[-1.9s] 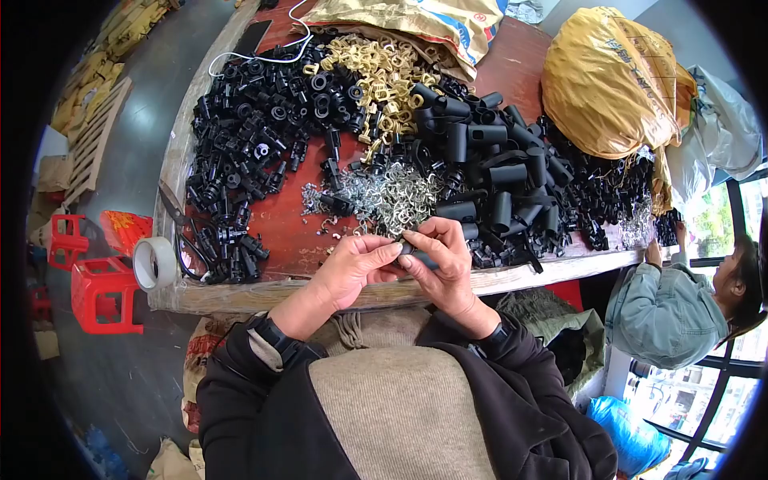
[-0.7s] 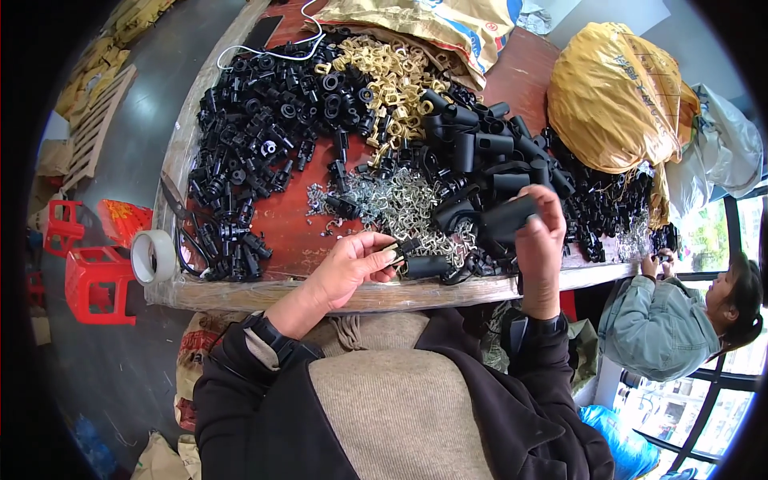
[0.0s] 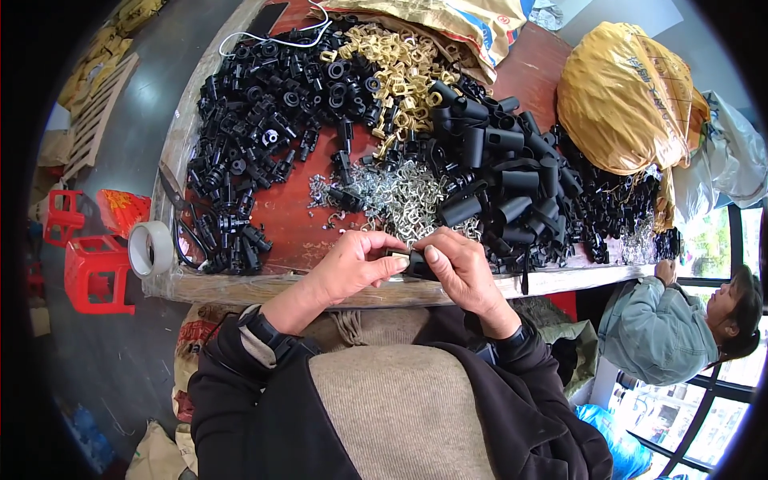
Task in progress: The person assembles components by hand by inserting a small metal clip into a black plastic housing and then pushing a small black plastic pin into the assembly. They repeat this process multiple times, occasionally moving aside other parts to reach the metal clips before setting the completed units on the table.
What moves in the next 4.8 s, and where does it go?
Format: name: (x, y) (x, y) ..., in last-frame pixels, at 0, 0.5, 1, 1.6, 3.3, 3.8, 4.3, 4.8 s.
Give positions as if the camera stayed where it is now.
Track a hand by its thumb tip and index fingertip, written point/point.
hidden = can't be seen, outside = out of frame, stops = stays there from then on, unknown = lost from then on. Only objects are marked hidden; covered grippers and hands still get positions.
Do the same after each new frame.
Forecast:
black plastic core with gold clip: (402, 258) (412, 263) (422, 268) hidden hidden hidden hidden hidden
black plastic tube sleeve: (425, 263) (433, 274) (444, 291) hidden hidden hidden hidden hidden
black plastic housing: (344, 199) (344, 199) (344, 199) (349, 200) (304, 214) (315, 225) (345, 246) (353, 241)
left hand: (405, 263)/(408, 256) (416, 264)/(422, 253) (429, 280)/(439, 254) (357, 211)/(352, 187) (283, 203)/(298, 197) (320, 234)/(329, 223) (369, 248)/(366, 245) (376, 241)/(373, 240)
right hand: (427, 252)/(422, 247) (421, 293)/(415, 247) (427, 300)/(431, 252) (572, 340)/(574, 340) (374, 245)/(374, 235) (370, 233)/(371, 223) (378, 234)/(375, 234) (388, 232)/(381, 227)

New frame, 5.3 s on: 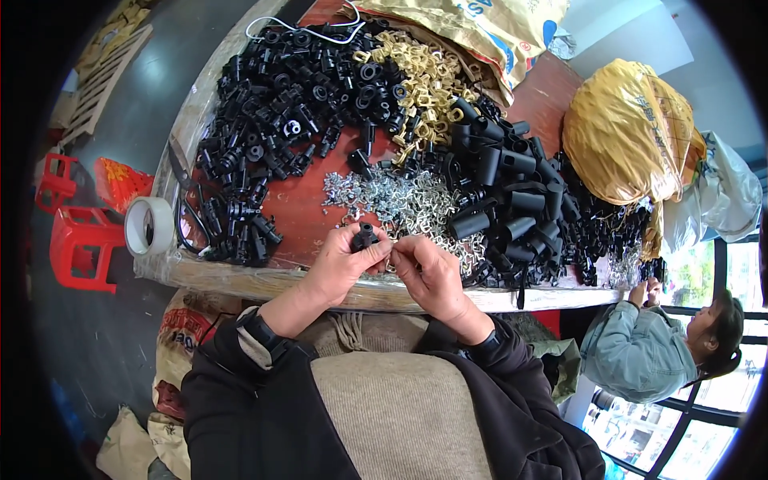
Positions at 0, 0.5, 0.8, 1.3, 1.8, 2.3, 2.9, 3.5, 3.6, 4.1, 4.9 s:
black plastic housing: (364, 239) (398, 240) (400, 249) (406, 254) (396, 234) (401, 236) (405, 226) (409, 237) (410, 241) (408, 241) (415, 250)
silver metal clip: hidden hidden hidden hidden hidden (456, 231) (417, 249) (424, 251) (426, 252) (419, 253) (418, 254)
left hand: (387, 242)/(386, 247) (384, 238)/(402, 234) (389, 245)/(403, 244) (397, 261)/(408, 257) (386, 237)/(398, 236) (390, 240)/(399, 238) (389, 233)/(404, 226) (393, 244)/(410, 235) (395, 246)/(412, 238) (394, 246)/(410, 241) (398, 256)/(408, 250)
right hand: (394, 257)/(397, 251) (408, 258)/(410, 249) (407, 263)/(408, 254) (406, 272)/(412, 267) (444, 219)/(445, 218) (464, 222)/(460, 227) (425, 243)/(424, 251) (432, 250)/(431, 259) (433, 250)/(431, 256) (424, 252)/(427, 257) (420, 258)/(426, 263)

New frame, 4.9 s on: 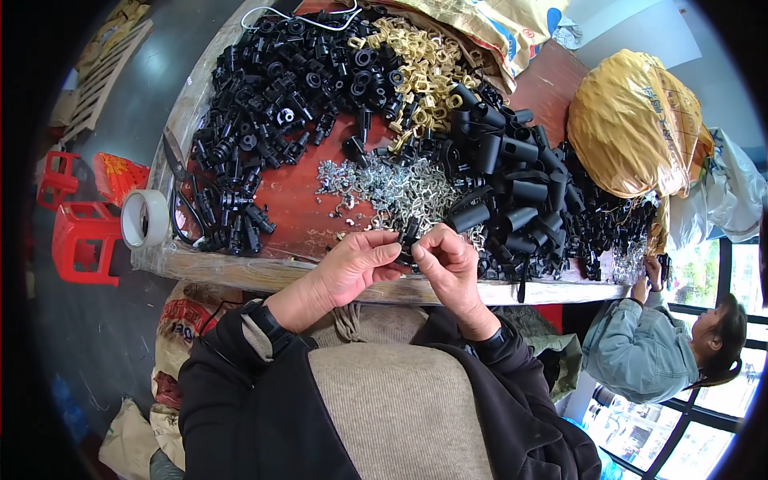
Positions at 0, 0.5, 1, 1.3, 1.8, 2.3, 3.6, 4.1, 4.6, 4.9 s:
black plastic housing: (409, 240) (407, 237) (404, 237) (405, 239) (403, 243) (405, 242) (405, 250) (406, 250) (403, 241) (390, 232)
left hand: (392, 246)/(403, 240) (389, 242)/(401, 236) (390, 240)/(401, 237) (391, 242)/(401, 239) (392, 247)/(398, 243) (391, 247)/(400, 241) (395, 254)/(406, 256) (394, 254)/(405, 256) (389, 248)/(401, 242) (380, 228)/(393, 223)
right hand: (415, 248)/(421, 254) (424, 236)/(424, 241) (412, 244)/(416, 250) (410, 249)/(416, 254) (405, 257)/(414, 258) (406, 257)/(416, 258) (408, 264)/(417, 264) (410, 263)/(417, 263) (403, 253)/(409, 240) (403, 153)/(403, 140)

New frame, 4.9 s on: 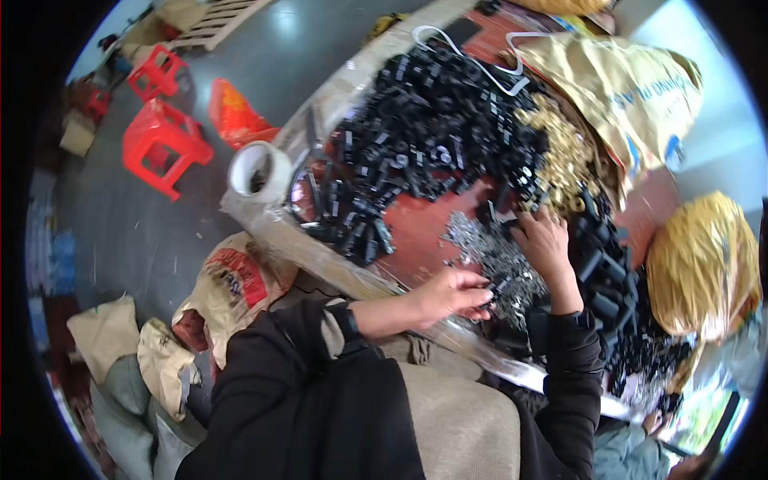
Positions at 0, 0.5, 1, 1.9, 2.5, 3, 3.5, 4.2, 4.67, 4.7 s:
black plastic housing: (490, 296) (491, 281) (487, 282) (485, 320) (477, 338) (472, 334) (468, 334) (472, 309) (476, 284) (476, 283)
gold plastic clip: hidden (542, 276) (512, 276) (498, 322) (486, 339) (470, 334) (465, 337) (467, 312) (472, 288) (472, 288)
left hand: (485, 291)/(493, 289) (483, 283)/(492, 282) (478, 284)/(486, 287) (485, 300)/(485, 312) (483, 321)/(479, 330) (469, 330)/(471, 336) (461, 331)/(464, 334) (464, 307)/(473, 309) (469, 285)/(476, 289) (468, 284)/(475, 288)
right hand: (520, 231)/(525, 220) (532, 264)/(535, 264) (511, 282)/(516, 271) (490, 336)/(505, 312) (486, 356)/(489, 320) outside outside (511, 347)/(523, 331) (519, 303)/(524, 292) (519, 287)/(522, 278)

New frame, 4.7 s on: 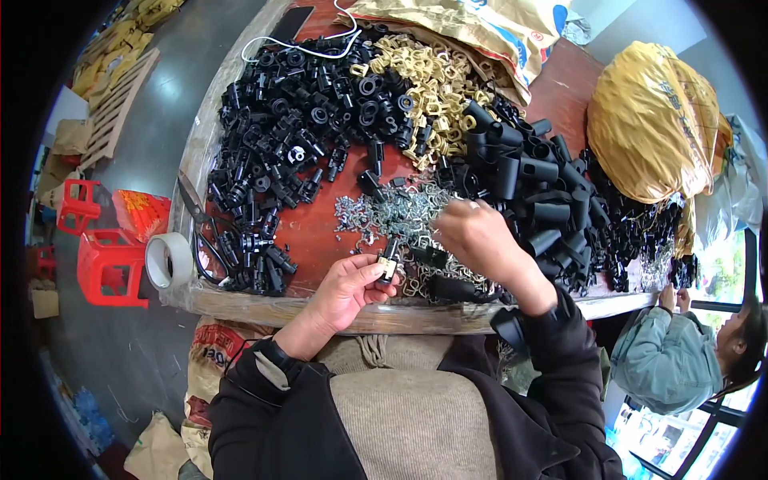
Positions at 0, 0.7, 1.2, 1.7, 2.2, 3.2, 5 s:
black plastic housing: (388, 262) (381, 268) (377, 256) (406, 249) (416, 271) (419, 271) (434, 273)
gold plastic clip: (386, 268) (382, 274) (378, 264) (406, 257) (407, 262) (411, 272) hidden
small black plastic pin: hidden hidden (408, 234) (415, 261) hidden hidden hidden
black plastic tube sleeve: hidden hidden hidden hidden hidden (455, 271) (448, 318)
left hand: (379, 267)/(391, 266) (372, 272)/(383, 270) (370, 267)/(379, 258) (395, 258)/(403, 248) (410, 267)/(425, 270) (407, 266)/(418, 257) (431, 287)/(428, 257)
right hand: (442, 241)/(442, 230) (408, 186)/(400, 176) (414, 233)/(415, 230) (422, 261)/(422, 262) (418, 280)/(425, 260) (467, 263)/(449, 258) (444, 357)/(420, 286)

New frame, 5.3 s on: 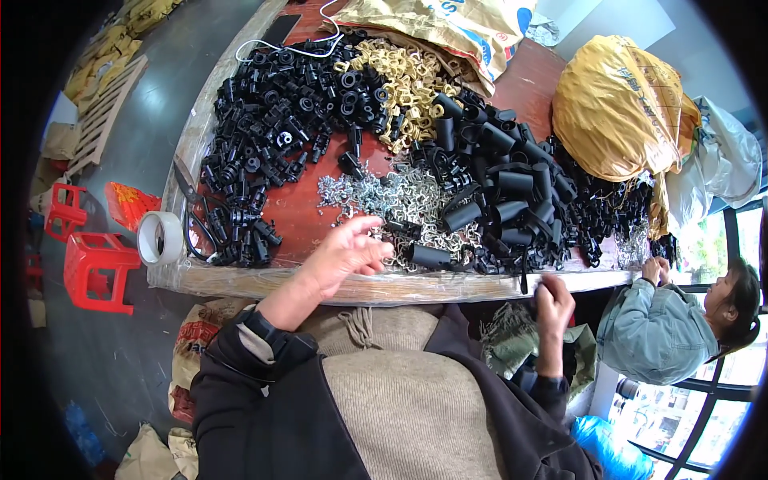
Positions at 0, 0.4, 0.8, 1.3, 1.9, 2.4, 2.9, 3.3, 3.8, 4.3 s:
black plastic housing: (350, 166) (350, 166) (338, 185) (321, 213) (351, 231) (355, 221) (343, 222) (337, 222) (337, 220) (386, 231)
left hand: (387, 247)/(383, 226) (361, 190)/(360, 162) (347, 173)/(351, 164) (326, 200)/(325, 191) (364, 230)/(360, 225) (373, 224)/(370, 225) (361, 227)/(359, 222) (351, 223)/(350, 221) (350, 226)/(351, 219) (365, 230)/(380, 225)
right hand: (541, 289)/(542, 278) (564, 366)/(574, 367) (477, 255)/(475, 243) (368, 228)/(366, 218) (374, 221)/(370, 227) (382, 229)/(379, 234) (374, 220)/(370, 226) (372, 225)/(375, 230) (385, 225)/(389, 222) (393, 243)/(398, 239)

